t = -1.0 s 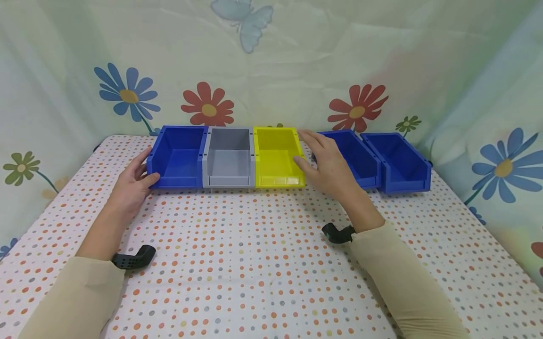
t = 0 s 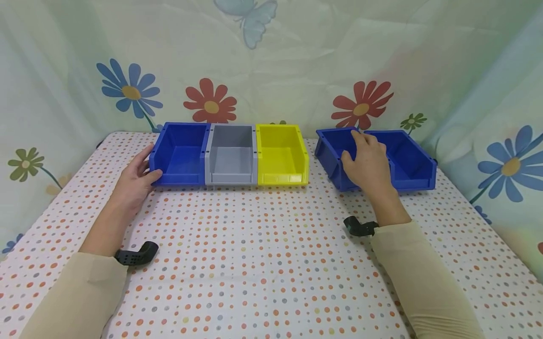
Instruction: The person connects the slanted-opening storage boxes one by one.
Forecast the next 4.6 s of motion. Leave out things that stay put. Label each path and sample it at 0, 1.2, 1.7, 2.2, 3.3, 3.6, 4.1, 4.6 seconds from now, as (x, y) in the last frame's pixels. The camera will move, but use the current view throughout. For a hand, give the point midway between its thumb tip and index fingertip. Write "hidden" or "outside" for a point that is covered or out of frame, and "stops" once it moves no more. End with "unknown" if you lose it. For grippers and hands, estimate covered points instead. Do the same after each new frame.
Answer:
blue plastic storage bin: (346, 158) (342, 158) (341, 156) (346, 142) (337, 138) (335, 140) stops
right hand: (361, 141) (375, 149) (378, 150) (387, 139) (377, 136) (375, 136) (372, 134) (348, 127)

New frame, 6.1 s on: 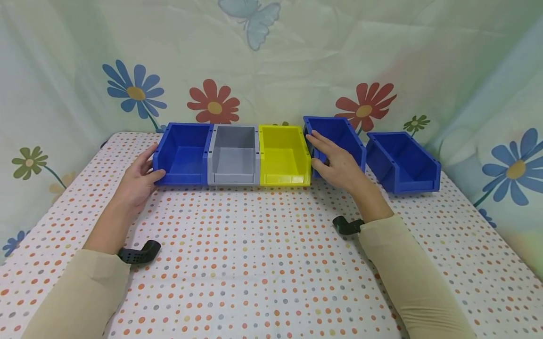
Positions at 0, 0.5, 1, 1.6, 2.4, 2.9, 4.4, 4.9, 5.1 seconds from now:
blue plastic storage bin: (404, 162) (404, 162) (404, 162) (404, 162) (404, 162) (404, 162) (398, 161) (396, 159) (395, 155)
right hand: (322, 148) (321, 152) (319, 155) (321, 158) (360, 132) (380, 126) (442, 159) (436, 156) (435, 151)

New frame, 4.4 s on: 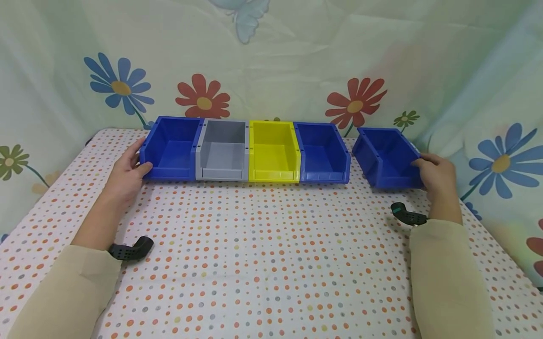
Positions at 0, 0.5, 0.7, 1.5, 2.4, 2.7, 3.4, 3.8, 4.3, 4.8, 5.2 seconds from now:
blue plastic storage bin: (389, 157) (386, 155) (385, 152) (378, 137) (374, 139) (376, 138) (374, 140) stops
right hand: (431, 155) (425, 151) (424, 147) (415, 136) (411, 136) (412, 135) (410, 137) (414, 133) (384, 126) (363, 141) (361, 144)

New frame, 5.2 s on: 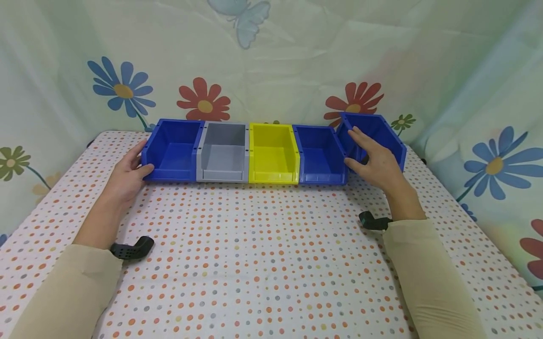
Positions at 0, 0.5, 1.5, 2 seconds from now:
blue plastic storage bin: (371, 144) (370, 147) (368, 151) (366, 156)

